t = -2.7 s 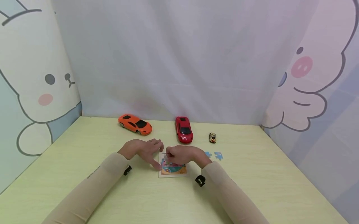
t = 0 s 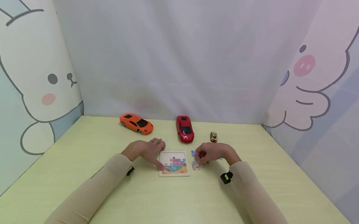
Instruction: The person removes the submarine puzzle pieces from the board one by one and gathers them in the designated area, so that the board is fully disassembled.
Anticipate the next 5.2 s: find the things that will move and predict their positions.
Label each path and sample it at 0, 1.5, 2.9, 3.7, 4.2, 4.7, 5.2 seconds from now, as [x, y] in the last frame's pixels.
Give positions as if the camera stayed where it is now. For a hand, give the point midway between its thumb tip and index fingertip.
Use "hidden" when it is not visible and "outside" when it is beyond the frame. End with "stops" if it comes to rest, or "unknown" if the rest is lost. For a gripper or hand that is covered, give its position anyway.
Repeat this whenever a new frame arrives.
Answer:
right hand: [200, 165] [185, 163] [175, 166] [176, 165] [176, 165] [176, 164] [175, 160]

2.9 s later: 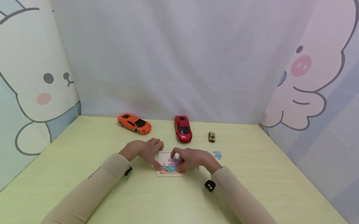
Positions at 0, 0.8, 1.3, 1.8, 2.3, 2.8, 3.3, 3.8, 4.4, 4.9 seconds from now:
pink submarine body puzzle piece: [173, 162] [173, 162] [172, 161] [173, 160] [173, 160] [175, 160] [179, 161] [188, 162] [198, 163] [203, 164]
right hand: [174, 166] [174, 165] [174, 165] [175, 164] [174, 160] [176, 160] [181, 161] [190, 161] [199, 161] [205, 161]

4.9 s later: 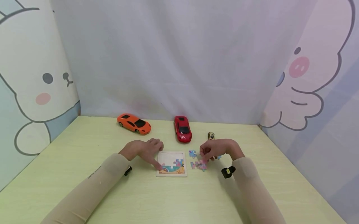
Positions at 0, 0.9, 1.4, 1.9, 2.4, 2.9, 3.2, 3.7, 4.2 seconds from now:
right hand: [205, 161] [208, 160] [207, 161] [206, 160] [198, 159] [188, 161] [183, 164] [179, 166] [179, 167]

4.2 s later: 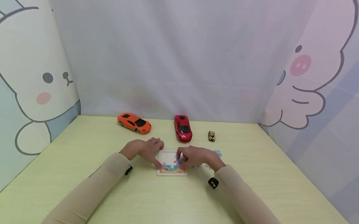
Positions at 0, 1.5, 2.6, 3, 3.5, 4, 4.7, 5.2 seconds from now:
blue and purple submarine nose puzzle piece: [180, 161] [180, 161] [187, 159] [197, 157] [207, 158] [215, 160] [220, 162] [221, 162]
right hand: [179, 166] [179, 165] [188, 159] [200, 157] [212, 157] [219, 160] [223, 163] [223, 162]

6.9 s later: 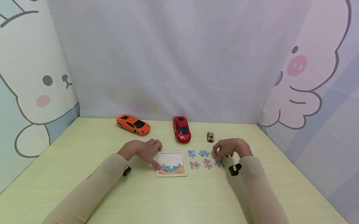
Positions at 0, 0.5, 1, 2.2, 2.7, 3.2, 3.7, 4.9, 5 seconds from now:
right hand: [218, 161] [210, 158] [199, 159] [170, 171] [166, 173] [164, 172] [163, 173] [163, 171] [164, 170]

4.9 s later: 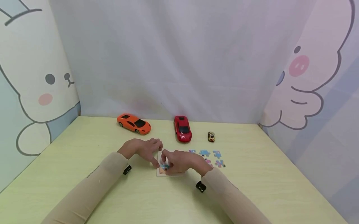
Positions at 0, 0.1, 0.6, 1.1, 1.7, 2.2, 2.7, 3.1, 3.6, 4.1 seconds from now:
orange and teal corner puzzle piece: [164, 168] [164, 168] [166, 169] [173, 168] [185, 171] [194, 175] [198, 177] stops
right hand: [164, 170] [164, 169] [166, 167] [173, 165] [188, 167] [195, 171] [198, 174] stops

